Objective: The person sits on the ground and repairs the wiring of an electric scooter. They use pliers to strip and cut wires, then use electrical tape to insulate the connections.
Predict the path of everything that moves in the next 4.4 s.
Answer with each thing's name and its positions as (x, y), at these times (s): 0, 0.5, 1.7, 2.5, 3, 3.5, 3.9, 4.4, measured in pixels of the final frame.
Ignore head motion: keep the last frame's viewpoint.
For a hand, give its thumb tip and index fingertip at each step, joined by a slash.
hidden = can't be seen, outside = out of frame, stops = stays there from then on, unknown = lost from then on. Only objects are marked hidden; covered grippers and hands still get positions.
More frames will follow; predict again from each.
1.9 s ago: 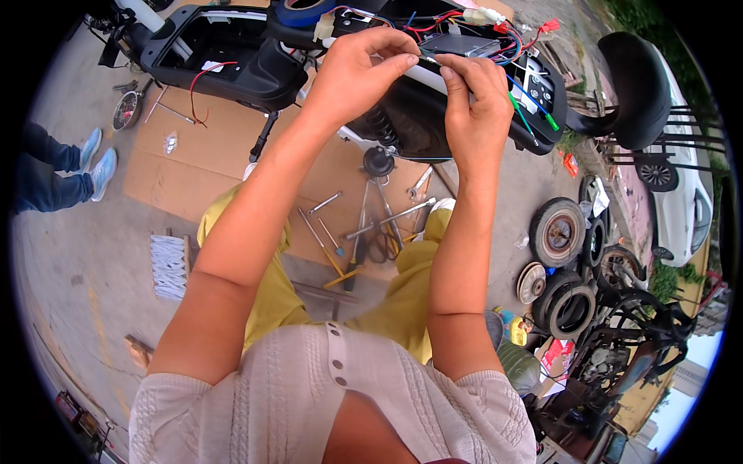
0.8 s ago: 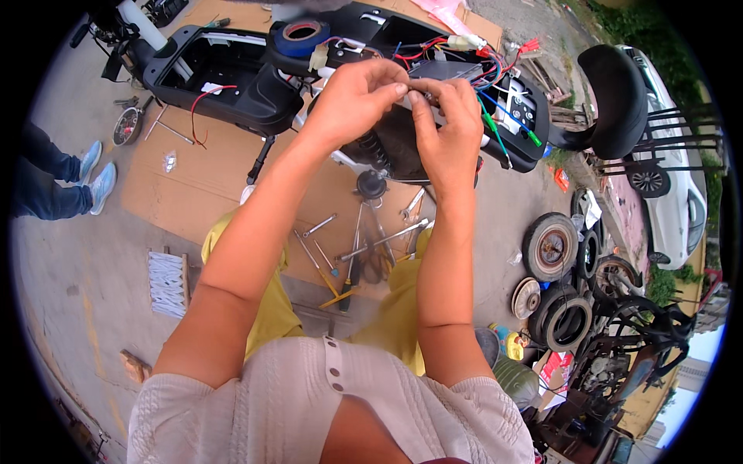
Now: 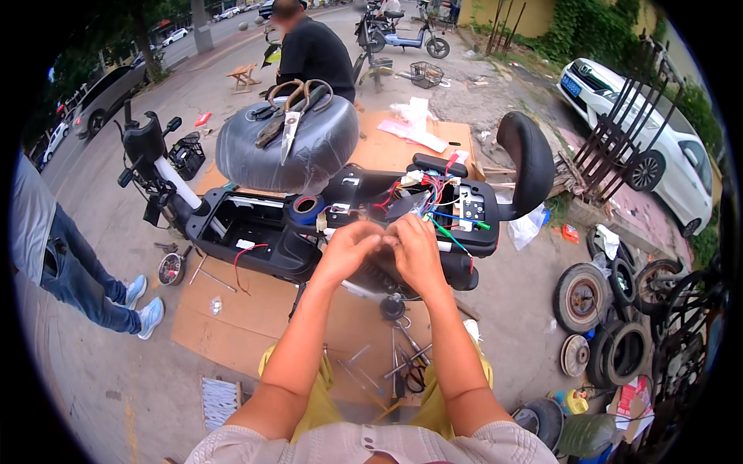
yellow wire with green terminal sleeve: hidden hidden hidden (416, 233) (399, 223) (389, 224) (397, 228) (391, 230)
left hand: (379, 241)/(383, 237) (380, 242)/(375, 231) (378, 241)/(378, 239) (375, 229)/(376, 224) (373, 225)/(374, 223) (376, 227)/(378, 226) stops
right hand: (392, 240)/(394, 236) (394, 244)/(393, 240) (395, 243)/(394, 238) (408, 239)/(408, 228) (398, 227)/(399, 221) (395, 231)/(392, 222) stops

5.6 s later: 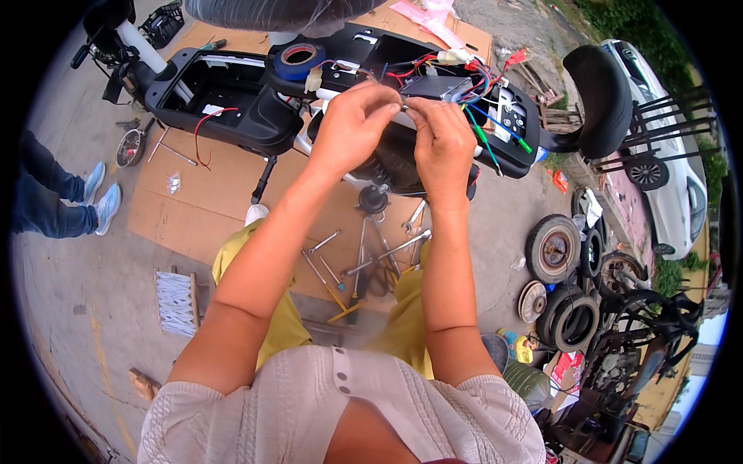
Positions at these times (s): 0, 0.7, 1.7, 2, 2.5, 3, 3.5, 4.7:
yellow wire with green terminal sleeve: (410, 109) (410, 110) (433, 116) (427, 110) (418, 102) (418, 102) (438, 104) hidden
right hand: (416, 112)/(416, 104) (417, 115)/(417, 110) (431, 120)/(432, 110) (429, 121)/(430, 109) (431, 106)/(430, 102) (428, 105)/(426, 102) (430, 106)/(430, 99) (445, 190)/(435, 182)

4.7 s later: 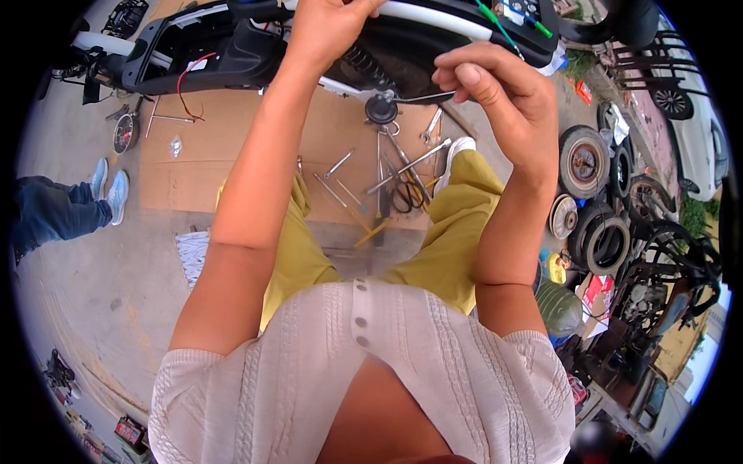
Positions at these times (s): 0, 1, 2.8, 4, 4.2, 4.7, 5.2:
dark metal pliers: hidden hidden hidden (139, 6) (309, 112) (399, 97) (409, 78)
left hand: outside outside/(297, 11) unknown
right hand: (451, 73)/(438, 66) (325, 6)/outside (584, 178)/(594, 168) (540, 168)/(543, 152) (482, 167)/(496, 126) (385, 146)/(398, 124) (399, 118)/(383, 127)

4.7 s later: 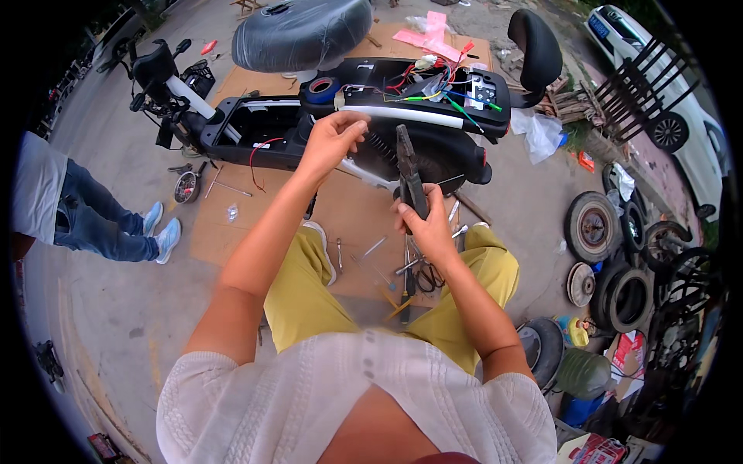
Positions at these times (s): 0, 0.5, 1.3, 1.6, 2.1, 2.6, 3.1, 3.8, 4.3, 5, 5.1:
dark metal pliers: (410, 174) (415, 160) (412, 139) (413, 135) (409, 136) (410, 134) (412, 133) (417, 125) (402, 127) stops
yellow wire with green terminal sleeve: (414, 99) (413, 90) (406, 81) (405, 83) (405, 85) (405, 85) (407, 87) (405, 86) (400, 82) stops
left hand: (364, 123)/(368, 125) (391, 100)/(393, 94) (389, 91)/(388, 89) (388, 93)/(389, 92) (388, 96)/(386, 93) (388, 97)/(388, 94) (389, 98)/(390, 96) (386, 93)/(387, 91) stops
right hand: (402, 207)/(410, 193) (408, 184)/(399, 193) (398, 165)/(404, 172) (400, 160)/(406, 163) (400, 160)/(408, 157) (405, 156)/(413, 150) (406, 156)/(415, 154) (409, 151)/(425, 159) (397, 148)/(406, 144) stops

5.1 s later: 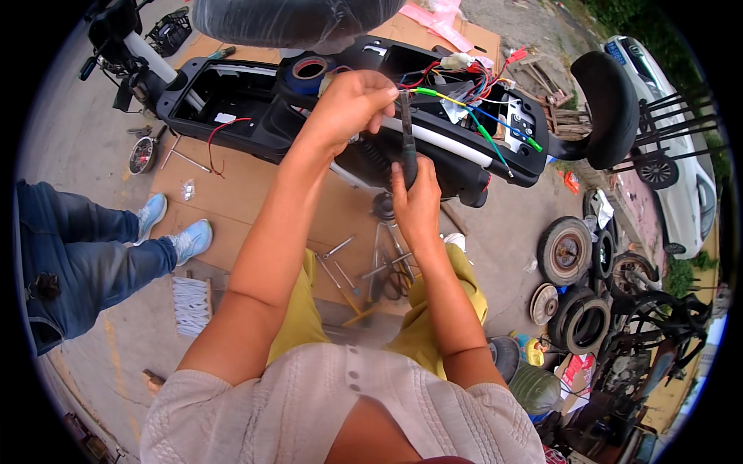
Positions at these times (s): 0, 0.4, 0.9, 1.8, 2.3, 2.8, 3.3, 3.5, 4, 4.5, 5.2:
dark metal pliers: (407, 139) (408, 139) (409, 140) (409, 138) (409, 138) (410, 141) (405, 144) (408, 142) (411, 144) (408, 146) (408, 160)
yellow wire with green terminal sleeve: (427, 92) (427, 92) (428, 94) (427, 93) (428, 93) (435, 99) (429, 101) (432, 99) (436, 100) stops
left hand: (396, 92)/(396, 96) (394, 92)/(395, 98) (396, 92)/(396, 100) (395, 91)/(395, 100) (394, 94)/(395, 98) (405, 102)/(404, 98) (396, 104)/(400, 96) (396, 102)/(401, 97) (402, 104)/(402, 102) stops
right hand: (395, 167)/(409, 158) (397, 166)/(408, 157) (400, 164)/(408, 163) (400, 164)/(411, 160) (400, 163)/(412, 163) (397, 166)/(405, 155) (394, 168)/(401, 156) (399, 172)/(407, 148) (405, 173)/(419, 142) (395, 171)/(404, 158) (397, 183)/(389, 182)

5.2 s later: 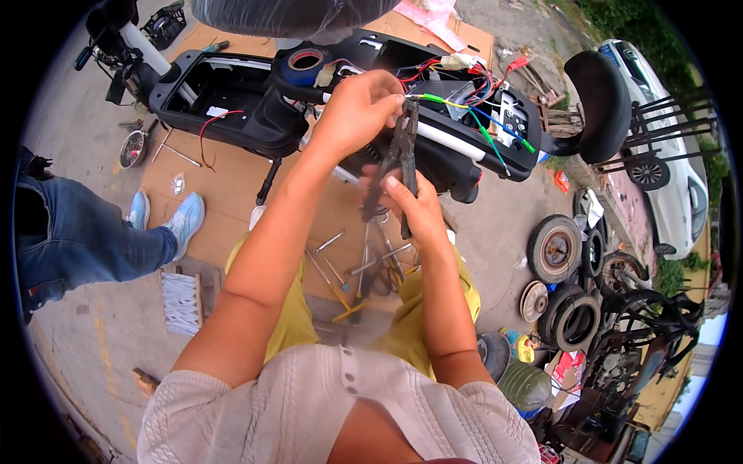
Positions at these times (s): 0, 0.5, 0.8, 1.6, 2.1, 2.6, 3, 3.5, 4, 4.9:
dark metal pliers: (402, 153) (412, 151) (416, 151) (414, 135) (414, 133) (413, 129) (409, 127) (411, 123) stops
right hand: (390, 176)/(381, 175) (389, 181)/(392, 183) (391, 181)/(396, 187) (391, 165)/(402, 176) (391, 162)/(406, 164) (395, 152)/(404, 159) (385, 154)/(391, 157) (389, 150)/(399, 153) (392, 148)/(405, 154) (393, 147)/(397, 152)

